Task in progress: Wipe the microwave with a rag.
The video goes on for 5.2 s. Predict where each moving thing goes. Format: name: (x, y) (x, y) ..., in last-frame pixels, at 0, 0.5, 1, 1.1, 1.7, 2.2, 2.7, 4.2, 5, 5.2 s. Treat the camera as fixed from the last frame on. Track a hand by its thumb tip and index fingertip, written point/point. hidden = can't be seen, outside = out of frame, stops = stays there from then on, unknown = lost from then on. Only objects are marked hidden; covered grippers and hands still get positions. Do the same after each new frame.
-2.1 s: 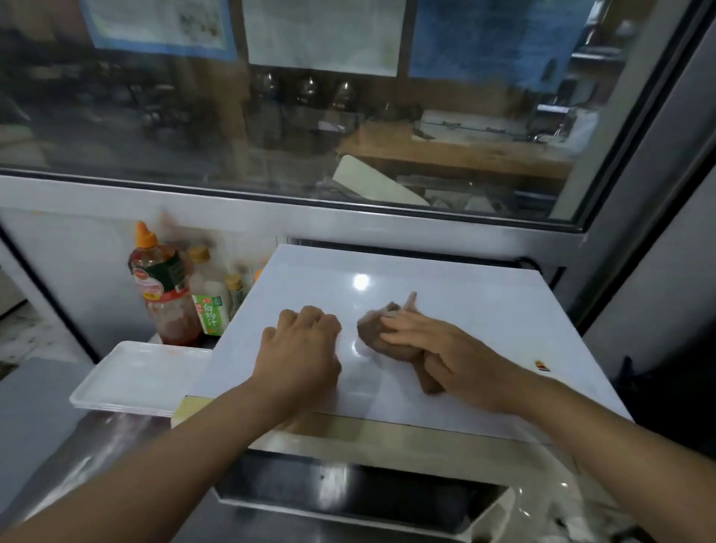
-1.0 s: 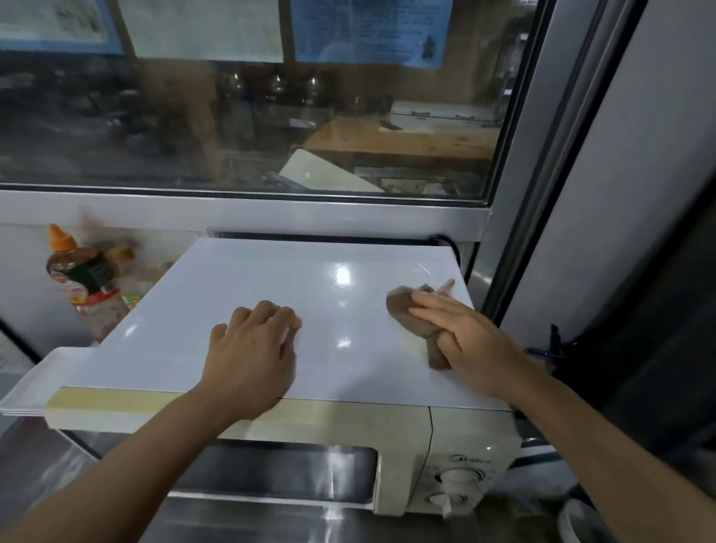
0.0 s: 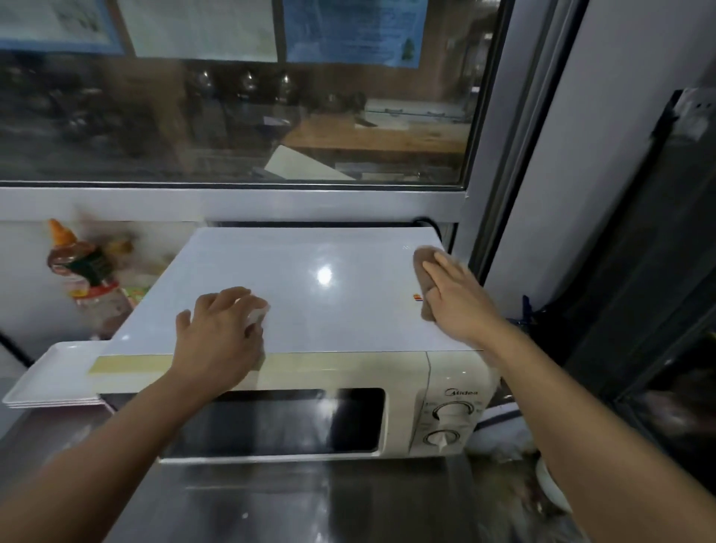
brown rag: (427, 272) (347, 306) (246, 306) (288, 280) (215, 268) (175, 266) (152, 273) (166, 349) (288, 347) (389, 346)
left hand: (252, 321)/(259, 302) (225, 329)/(237, 307) (172, 341)/(178, 315) (151, 346)/(158, 319) (123, 352)/(116, 321) (107, 351)/(96, 321) (109, 349)/(88, 320) (94, 404)/(95, 345) (202, 418)/(220, 371) (260, 427)/(285, 373)
right hand: (430, 282)/(425, 257) (362, 309)/(350, 280) (256, 313)/(247, 288) (297, 286)/(291, 263) (221, 279)/(213, 258) (178, 272)/(173, 257) (160, 273)/(154, 283) (172, 384)/(174, 344) (285, 383)/(294, 345) (387, 378)/(397, 345)

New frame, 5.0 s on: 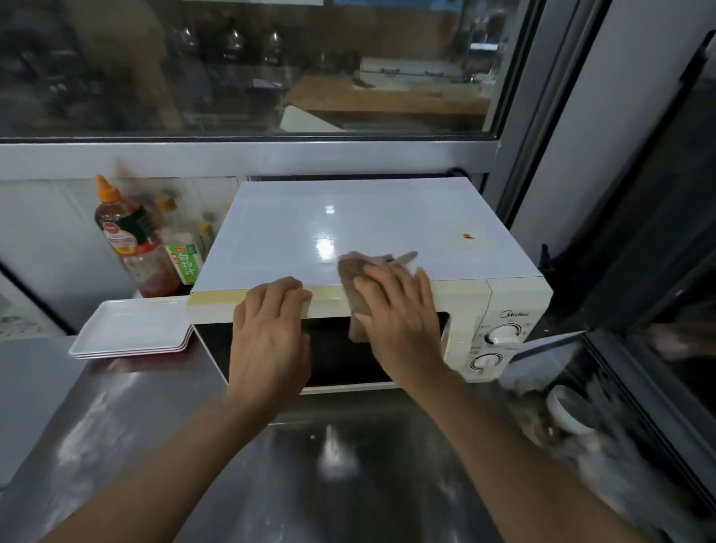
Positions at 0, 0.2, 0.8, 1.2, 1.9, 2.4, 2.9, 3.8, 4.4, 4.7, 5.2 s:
brown rag: (360, 280) (449, 277) (528, 301) (532, 276) (523, 327) (505, 354) (482, 382) (422, 385) (473, 299) (461, 343) (472, 289)
left hand: (292, 341)/(303, 301) (349, 344)/(363, 301) (383, 343)/(406, 297) (387, 342)/(404, 294) (384, 337)/(403, 293) (387, 334)/(402, 289) (386, 331)/(401, 288) (384, 334)/(402, 288) (378, 339)/(402, 291) stops
right hand: (361, 311)/(365, 278) (450, 304)/(456, 276) (534, 301)/(539, 291) (538, 281)/(543, 272) (535, 314)/(524, 306) (516, 337)/(518, 316) (490, 367)/(488, 363) (418, 410)/(402, 386) (451, 314)/(479, 293) (432, 362)/(458, 350) (449, 311)/(465, 287)

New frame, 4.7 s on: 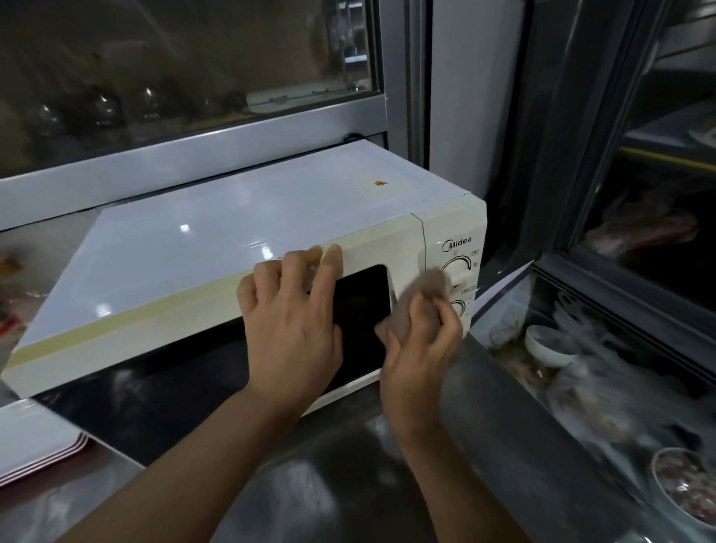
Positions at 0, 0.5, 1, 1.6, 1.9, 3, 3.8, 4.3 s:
brown rag: (415, 299) (402, 226) (388, 237) (474, 221) (473, 236) (470, 291) (470, 290) (474, 305)
left hand: (313, 325)/(323, 254) (316, 331)/(324, 255) (314, 327)/(326, 254) (317, 324)/(324, 253) (322, 321)/(322, 251) (326, 316)/(323, 250) stops
right hand: (393, 334)/(415, 308) (387, 263)/(392, 226) (365, 290)/(366, 244) (463, 229)/(492, 208) (460, 234)/(491, 211) (469, 284)/(480, 285) (457, 299)/(469, 292) (473, 297)/(485, 301)

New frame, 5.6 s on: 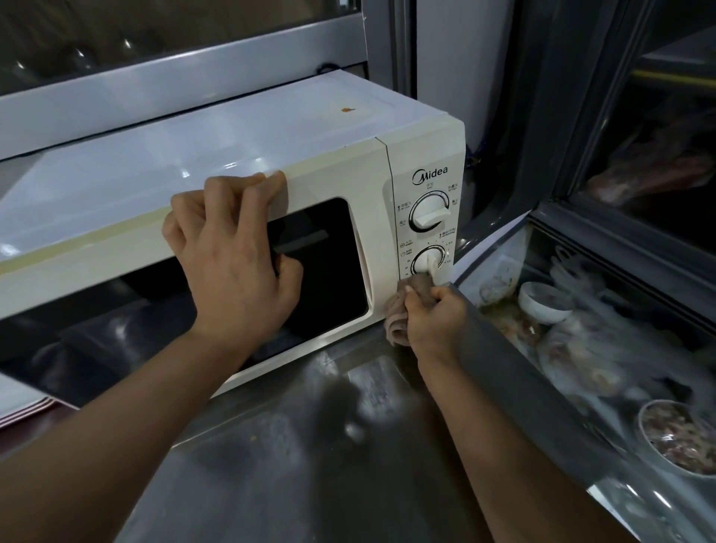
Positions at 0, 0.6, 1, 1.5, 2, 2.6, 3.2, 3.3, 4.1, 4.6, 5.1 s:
brown rag: (405, 306) (410, 265) (404, 278) (385, 212) (399, 289) (429, 295) (378, 311) (384, 302) (378, 317) (366, 182) (240, 244)
left hand: (278, 253)/(267, 184) (280, 257)/(270, 185) (277, 261)/(270, 185) (277, 264)/(271, 187) (277, 260)/(270, 184) (271, 263)/(269, 184) (221, 253)/(238, 171) (187, 272)/(206, 195) (142, 300)/(148, 230) (121, 297)/(125, 206) (2, 313)/(44, 251)
right hand: (403, 283)/(408, 294) (410, 269)/(405, 267) (407, 274)/(398, 275) (391, 220)/(397, 198) (397, 308)/(406, 283) (422, 297)/(425, 289) (364, 309)/(387, 300) (372, 303)/(397, 286) (375, 316)/(392, 301) (342, 209)/(371, 183) (223, 258)/(252, 223)

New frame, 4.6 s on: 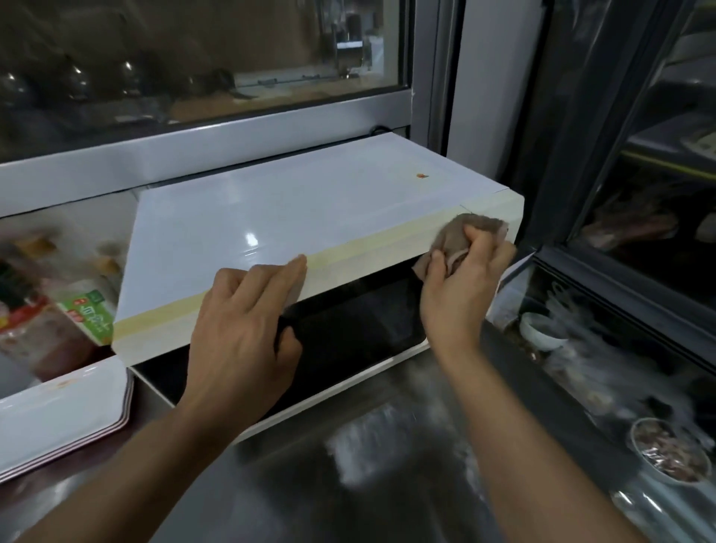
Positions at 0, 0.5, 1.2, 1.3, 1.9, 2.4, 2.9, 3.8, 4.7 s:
brown rag: (456, 240) (362, 285) (400, 327) (403, 287) (400, 343) (382, 285) (352, 323) (293, 338) (244, 409)
left hand: (280, 327)/(290, 255) (194, 340)/(216, 288) (204, 329)/(215, 289) (204, 329)/(215, 288) (204, 332)/(216, 288) (206, 331)/(218, 290) (199, 339)/(216, 287) (113, 395)/(135, 322) (83, 395)/(129, 317)
right hand: (434, 258)/(459, 240) (346, 296)/(373, 269) (383, 334)/(417, 306) (381, 311)/(417, 275) (383, 352)/(418, 334) (357, 313)/(394, 277) (329, 335)/(368, 305) (272, 372)/(297, 349) (238, 414)/(246, 406)

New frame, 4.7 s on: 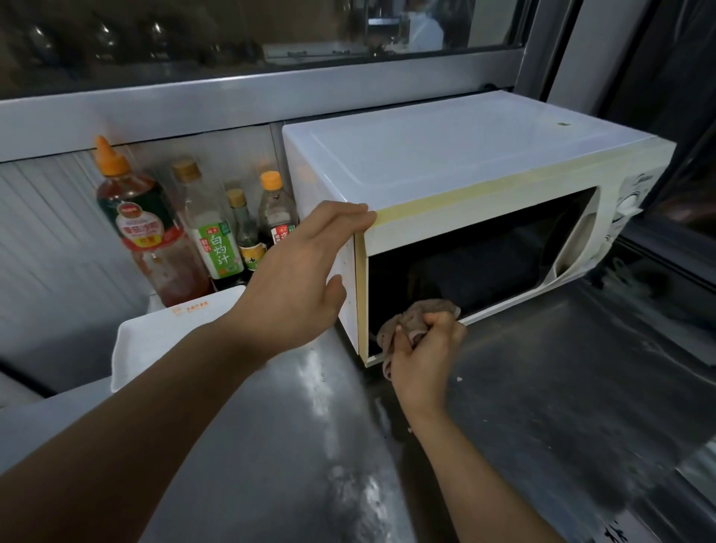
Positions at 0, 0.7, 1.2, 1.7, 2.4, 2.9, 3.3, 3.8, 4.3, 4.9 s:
brown rag: (412, 324) (391, 325) (372, 284) (376, 355) (474, 318) (532, 293) (522, 297) (489, 314) (515, 304) (402, 353)
left hand: (333, 277)/(370, 213) (312, 273)/(372, 213) (325, 268)/(370, 207) (322, 273)/(370, 209) (381, 250)/(384, 212) (382, 249)/(375, 215) (380, 251)/(373, 216) (379, 250)/(372, 219) (377, 252)/(375, 217) (343, 269)/(382, 208)
right hand: (403, 329)/(416, 319) (375, 319)/(394, 309) (348, 271)/(380, 283) (359, 363)/(373, 355) (474, 323)/(482, 314) (539, 297)/(540, 291) (522, 299)/(532, 293) (482, 324)/(497, 300) (505, 317)/(522, 291) (398, 362)/(411, 341)

